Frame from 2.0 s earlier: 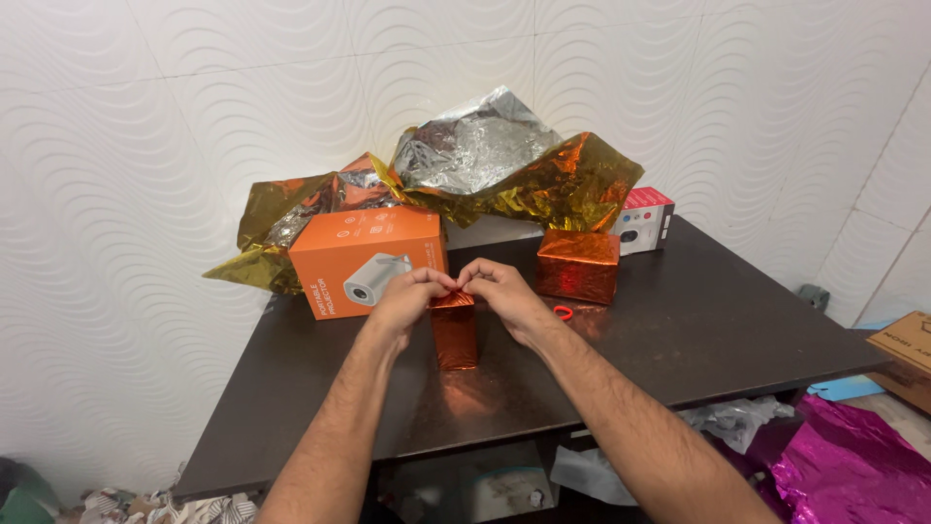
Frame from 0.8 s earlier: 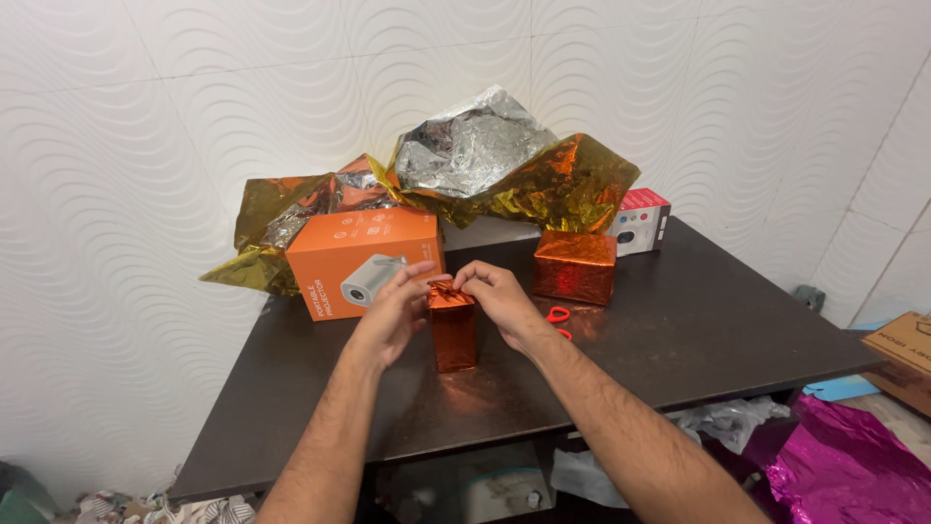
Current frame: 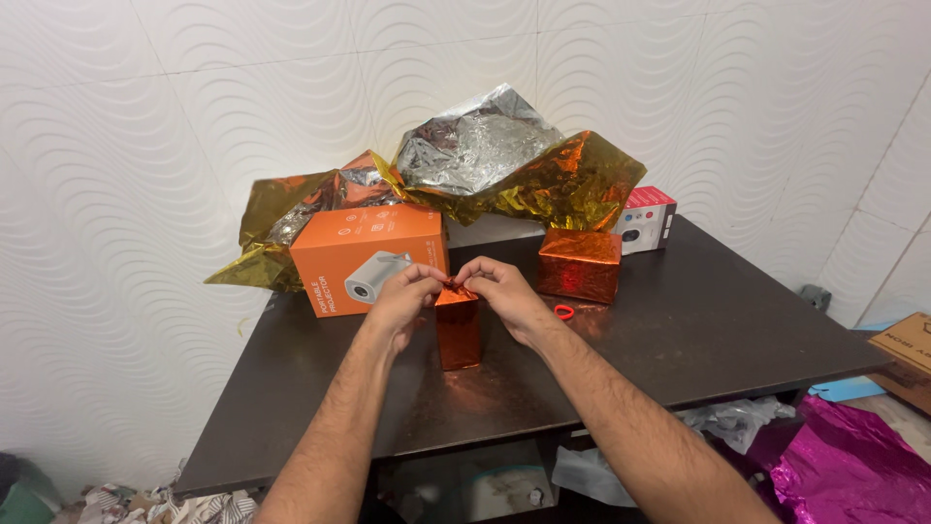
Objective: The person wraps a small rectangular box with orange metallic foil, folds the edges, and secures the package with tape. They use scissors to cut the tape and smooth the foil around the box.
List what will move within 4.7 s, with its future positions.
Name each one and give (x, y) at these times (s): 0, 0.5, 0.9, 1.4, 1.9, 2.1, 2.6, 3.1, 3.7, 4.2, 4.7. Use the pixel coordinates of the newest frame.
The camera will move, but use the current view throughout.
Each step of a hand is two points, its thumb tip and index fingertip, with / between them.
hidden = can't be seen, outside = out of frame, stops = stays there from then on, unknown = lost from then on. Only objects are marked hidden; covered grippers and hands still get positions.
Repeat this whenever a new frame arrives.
left hand: (441, 284)/(443, 279) (439, 285)/(448, 283) (441, 283)/(450, 280) (446, 290)/(446, 282) (427, 282)/(432, 270) (433, 284)/(430, 279) (440, 309)/(432, 290) (464, 292)/(440, 267) (433, 302)/(428, 287) (427, 294)/(420, 267) (445, 307)/(438, 269)
right hand: (466, 283)/(459, 281) (467, 283)/(456, 282) (467, 283)/(457, 289) (468, 283)/(457, 288) (482, 270)/(478, 257) (444, 320)/(478, 262) (470, 308)/(478, 276) (471, 313)/(484, 267) (470, 313)/(480, 281) (470, 317)/(478, 276) (463, 327)/(472, 280)

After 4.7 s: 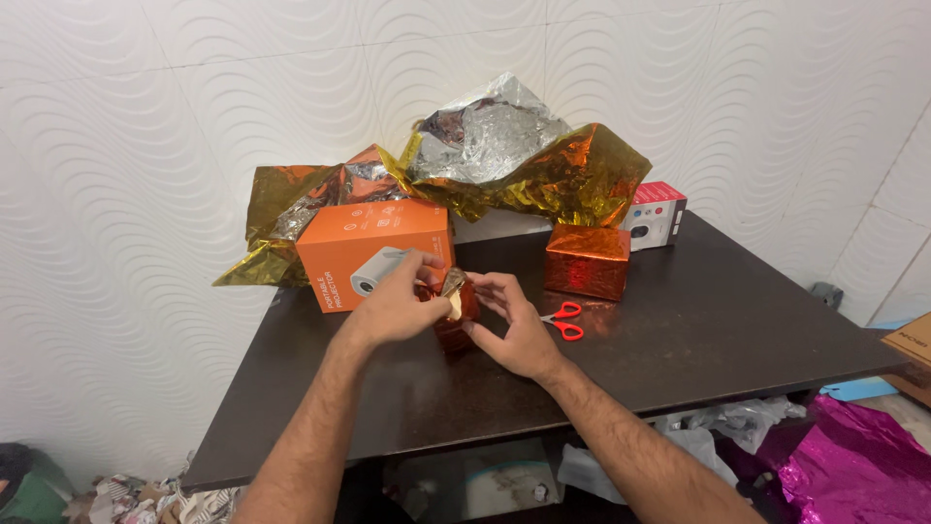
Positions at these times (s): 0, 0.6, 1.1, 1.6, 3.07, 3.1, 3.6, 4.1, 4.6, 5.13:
left hand: (448, 306)/(441, 268) (408, 267)/(407, 265) (451, 318)/(450, 293) (453, 309)/(448, 293) (454, 307)/(453, 292) (453, 307)/(454, 292) (455, 298)/(426, 259) (452, 292)/(413, 255) (451, 288)/(424, 257) (449, 284)/(447, 277)
right hand: (466, 326)/(475, 280) (470, 320)/(480, 279) (472, 321)/(471, 289) (471, 317)/(477, 279) (471, 314)/(464, 287) (470, 315)/(464, 288) (468, 314)/(462, 289) (468, 290)/(463, 282) (463, 284)/(458, 272) (463, 281)/(461, 276)

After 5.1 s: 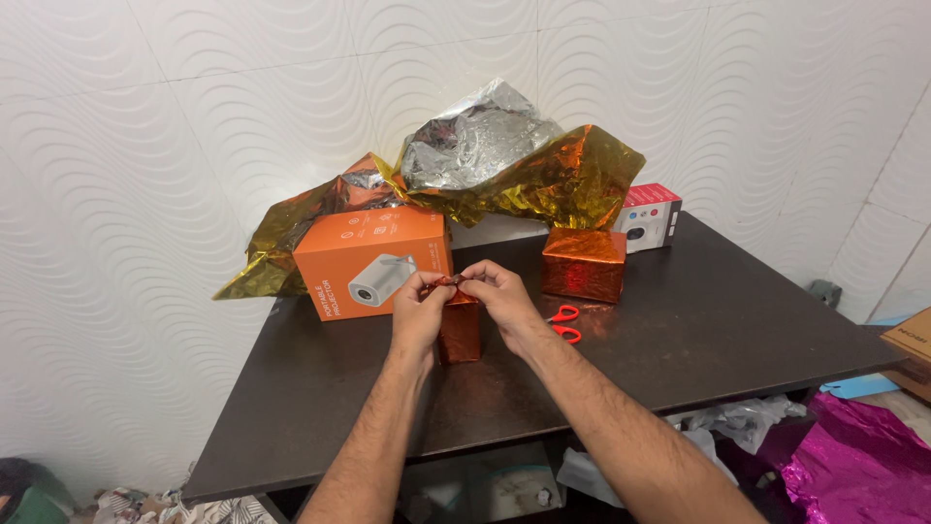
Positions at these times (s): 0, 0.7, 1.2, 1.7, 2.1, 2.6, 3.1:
right hand: (464, 284)/(462, 279) (470, 282)/(467, 280) (469, 289)/(464, 285) (472, 284)/(465, 284) (469, 283)/(463, 282) (467, 286)/(463, 286) (465, 311)/(465, 296)

